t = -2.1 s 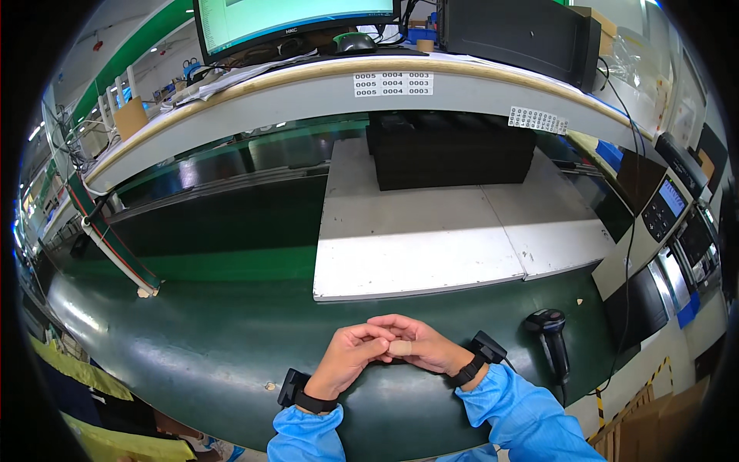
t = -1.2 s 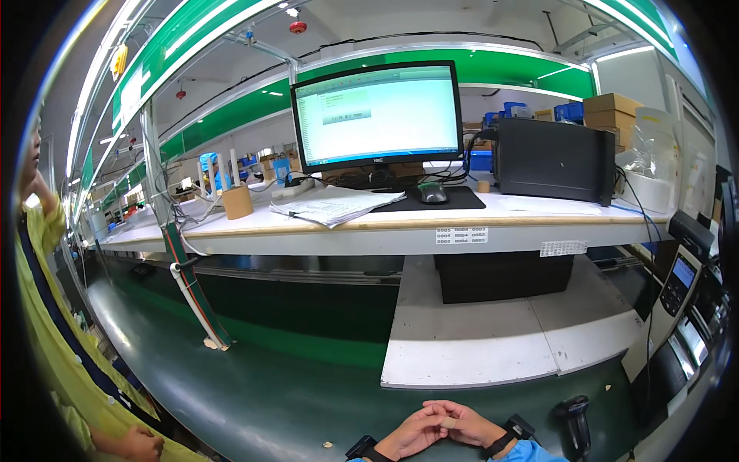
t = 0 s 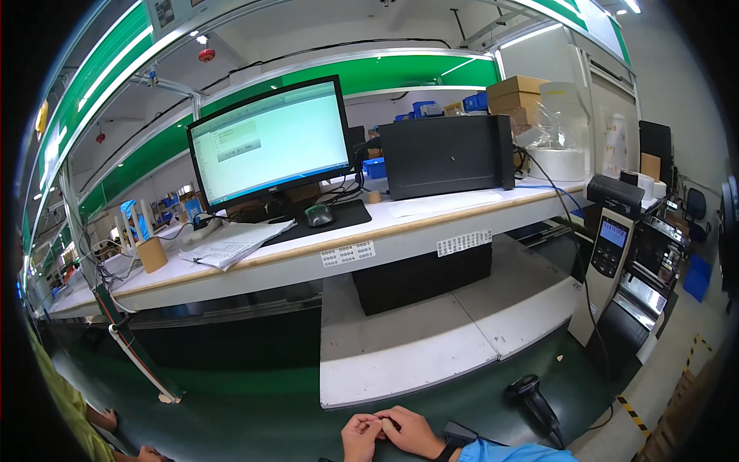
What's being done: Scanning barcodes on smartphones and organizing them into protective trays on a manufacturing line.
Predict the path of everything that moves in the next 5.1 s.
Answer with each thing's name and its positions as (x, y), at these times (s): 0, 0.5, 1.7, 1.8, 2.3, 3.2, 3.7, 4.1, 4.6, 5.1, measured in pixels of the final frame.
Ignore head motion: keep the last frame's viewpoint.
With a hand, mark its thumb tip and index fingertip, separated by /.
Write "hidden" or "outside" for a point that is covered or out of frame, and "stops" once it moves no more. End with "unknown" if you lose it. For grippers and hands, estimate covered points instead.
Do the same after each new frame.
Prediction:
left hand: (378, 422)/(378, 418) (384, 421)/(382, 415) (393, 420)/(394, 414) (393, 420)/(394, 417) stops
right hand: (384, 419)/(379, 415) (392, 417)/(388, 418) (395, 419)/(398, 413) (394, 419)/(398, 414) (391, 422)/(393, 416) stops

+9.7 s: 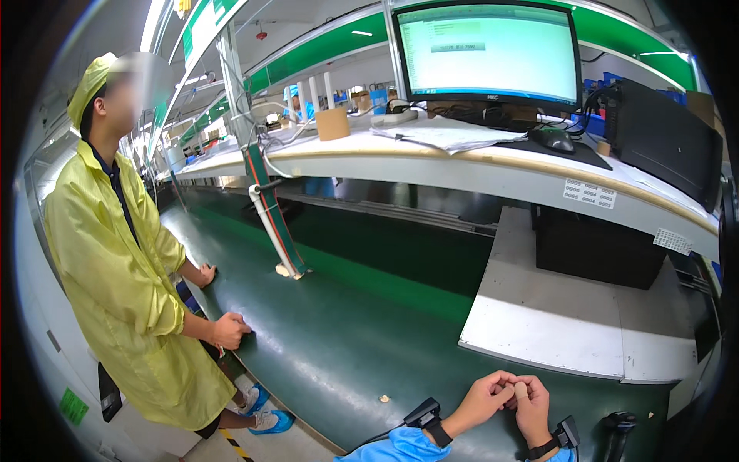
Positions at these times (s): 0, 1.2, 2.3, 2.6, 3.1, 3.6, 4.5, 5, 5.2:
left hand: (513, 387)/(518, 383) (513, 392)/(509, 403) (515, 418)/(522, 369) (517, 412)/(529, 385) (519, 414)/(529, 384) stops
right hand: (518, 383)/(513, 383) (509, 388)/(505, 386) (505, 414)/(509, 371) (493, 405)/(496, 376) stops

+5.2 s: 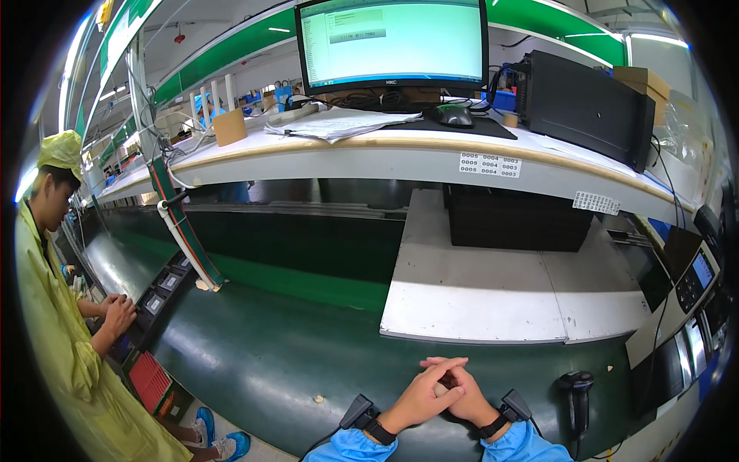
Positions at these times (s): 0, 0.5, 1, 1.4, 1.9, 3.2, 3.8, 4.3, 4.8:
left hand: (464, 390)/(465, 359) (455, 381)/(465, 360) (449, 376)/(460, 372) (445, 380)/(452, 381) (446, 378)/(452, 380) (452, 381)/(460, 384) (452, 377)/(459, 382) stops
right hand: (433, 384)/(430, 361) (447, 376)/(430, 359) (450, 378)/(430, 364) (441, 384)/(430, 364) (440, 384)/(430, 364) (445, 381)/(437, 363) (442, 375)/(437, 361) stops

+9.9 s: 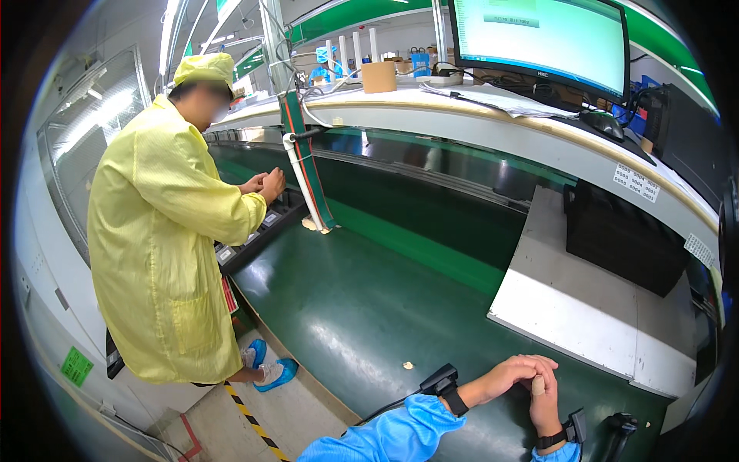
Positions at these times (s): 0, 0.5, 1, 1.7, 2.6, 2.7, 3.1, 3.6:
black foam tray of smartphones: (259, 230) (259, 230) (259, 230) (259, 230) (259, 230) (259, 230) (259, 230) (355, 315)
left hand: (536, 376)/(541, 386) (537, 379)/(540, 387) (535, 381)/(537, 389) (534, 379)/(537, 388) (514, 382)/(517, 361) (455, 375)/(456, 353) (301, 378)/(303, 376) (371, 354)/(354, 347)
right hand: (538, 377)/(526, 362) (532, 379)/(526, 361) (526, 378)/(526, 361) (528, 377)/(526, 361) (546, 364)/(539, 349) (548, 361)/(540, 348) (542, 362)/(533, 351) (533, 362)/(524, 352)

